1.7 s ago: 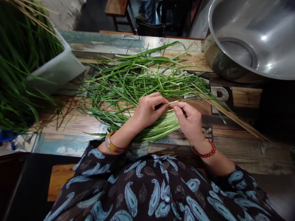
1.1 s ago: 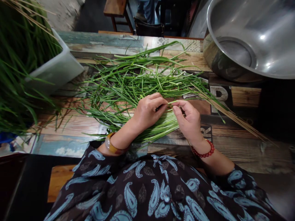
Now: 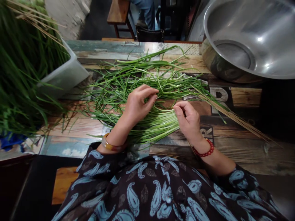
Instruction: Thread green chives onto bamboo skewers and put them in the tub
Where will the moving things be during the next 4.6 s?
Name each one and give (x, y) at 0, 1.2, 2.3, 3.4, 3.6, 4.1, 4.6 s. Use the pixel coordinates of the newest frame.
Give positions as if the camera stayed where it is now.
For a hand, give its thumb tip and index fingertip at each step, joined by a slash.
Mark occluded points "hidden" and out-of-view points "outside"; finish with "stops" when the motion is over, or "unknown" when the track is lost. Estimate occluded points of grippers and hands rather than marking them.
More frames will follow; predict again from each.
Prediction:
single green chive stalk: hidden (148, 98) (156, 110) stops
left hand: (157, 96)/(161, 95) (162, 94)/(162, 96) (169, 106)/(169, 107) (170, 106)/(169, 108) (170, 107)/(169, 108) (170, 108)/(170, 109) (170, 108)/(170, 111)
right hand: (176, 107)/(174, 109) (177, 109)/(174, 108) (174, 109)/(171, 107) (174, 110)/(170, 108) (174, 109)/(170, 108) (173, 109)/(172, 109) (174, 110)/(174, 101)

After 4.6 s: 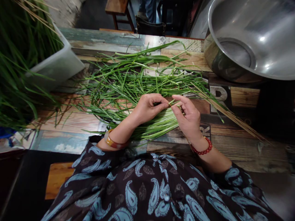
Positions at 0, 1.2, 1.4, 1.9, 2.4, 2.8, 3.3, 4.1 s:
bamboo skewer threaded with green chives: (159, 125) (159, 121) (157, 124) (148, 125) (156, 124) (153, 124) (156, 121) (156, 123)
single green chive stalk: hidden hidden hidden hidden hidden hidden (158, 76) (146, 80)
left hand: (169, 105)/(169, 108) (165, 104)/(166, 104) (167, 105)/(167, 103) (142, 78)/(143, 79) (134, 84)/(126, 95) (160, 81)/(161, 82) (168, 76)/(166, 76) (162, 80)/(161, 79)
right hand: (173, 107)/(173, 97) (181, 99)/(171, 96) (171, 103)/(169, 101) (172, 109)/(168, 110) (178, 111)/(174, 110) (175, 107)/(171, 109) stops

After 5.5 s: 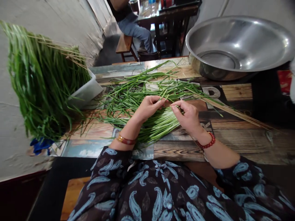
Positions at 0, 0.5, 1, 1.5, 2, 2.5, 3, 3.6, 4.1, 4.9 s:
bamboo skewer threaded with green chives: (159, 124) (162, 123) (162, 123) (161, 123) (162, 123) (162, 123) (161, 122) (162, 121) (165, 121) (162, 123)
single green chive stalk: (153, 106) (156, 106) (158, 108) (158, 107) (158, 107) (158, 109) (157, 109) hidden hidden hidden
single green chive stalk: (154, 103) (155, 106) (157, 107) (157, 107) (157, 106) (159, 107) (157, 106) (156, 104) (157, 105) (158, 107)
left hand: (168, 102)/(168, 106) (167, 104)/(167, 106) (168, 105)/(167, 108) (168, 106)/(167, 107) (168, 105)/(168, 107) (169, 107)/(167, 109) (168, 105)/(167, 108) (166, 103)/(167, 100) (164, 102)/(164, 104) (164, 105)/(168, 105)
right hand: (172, 107)/(170, 109) (172, 107)/(169, 108) (171, 107)/(169, 108) (171, 107)/(169, 108) (171, 107)/(169, 108) (171, 107)/(171, 107) (172, 106)/(170, 104) (176, 102)/(171, 106) (185, 96)/(170, 105) (172, 106)/(171, 106)

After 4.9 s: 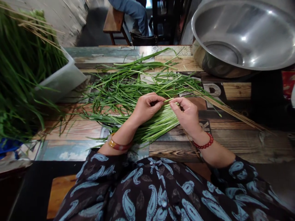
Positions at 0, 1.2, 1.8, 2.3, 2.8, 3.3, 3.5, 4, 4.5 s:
bamboo skewer threaded with green chives: (159, 123) (160, 123) (160, 123) (160, 123) (158, 123) (141, 109) (134, 109) (121, 109) (120, 120)
left hand: (163, 103)/(166, 103) (164, 103)/(168, 104) (163, 103)/(167, 104) (164, 104)/(168, 106) (168, 109)/(170, 103) (148, 89)/(142, 90) (138, 78)/(128, 81) unknown
right hand: (171, 104)/(170, 104) (170, 105)/(170, 105) (170, 105)/(171, 97) (169, 105)/(169, 100) (175, 101)/(170, 99) (176, 101)/(172, 95) (176, 90)/(169, 90) (174, 45)/(165, 60) (161, 67)/(156, 76)

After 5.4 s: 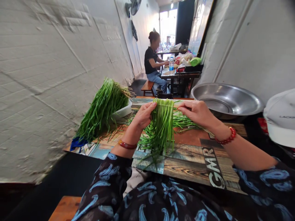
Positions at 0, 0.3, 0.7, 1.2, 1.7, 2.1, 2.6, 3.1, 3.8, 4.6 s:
bamboo skewer threaded with green chives: (162, 124) (163, 124) (164, 125) (164, 129) (161, 133) (165, 131) (172, 110) (170, 112) (166, 106) (168, 79)
left hand: (159, 104)/(161, 109) (161, 104)/(161, 110) (161, 105)/(161, 110) (162, 107)/(162, 113) (166, 111)/(172, 113) (169, 111)/(174, 113) (165, 118)/(163, 117) (162, 105)/(164, 97) (161, 104)/(162, 88) (153, 127)/(153, 122)
right hand: (178, 108)/(177, 112) (179, 107)/(178, 112) (179, 108)/(178, 112) (179, 112)/(180, 116) (182, 118)/(178, 119) (180, 117)/(178, 121) (190, 92)/(187, 97) (187, 94)/(185, 99) (185, 84)/(184, 90) (210, 59)/(206, 61)

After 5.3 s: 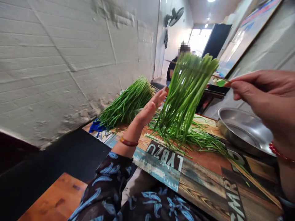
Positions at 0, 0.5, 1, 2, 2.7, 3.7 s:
bamboo skewer threaded with green chives: (184, 95) (134, 102) (132, 99) hidden (137, 97) (137, 97)
left hand: (154, 104)/(165, 96) (127, 118)/(133, 113) (125, 95)/(123, 90) unknown
right hand: (223, 86)/(218, 88) (162, 83)/(160, 86) (153, 86)/(151, 87) (163, 89)/(162, 85) (191, 159)/(186, 156) (230, 162)/(226, 162)

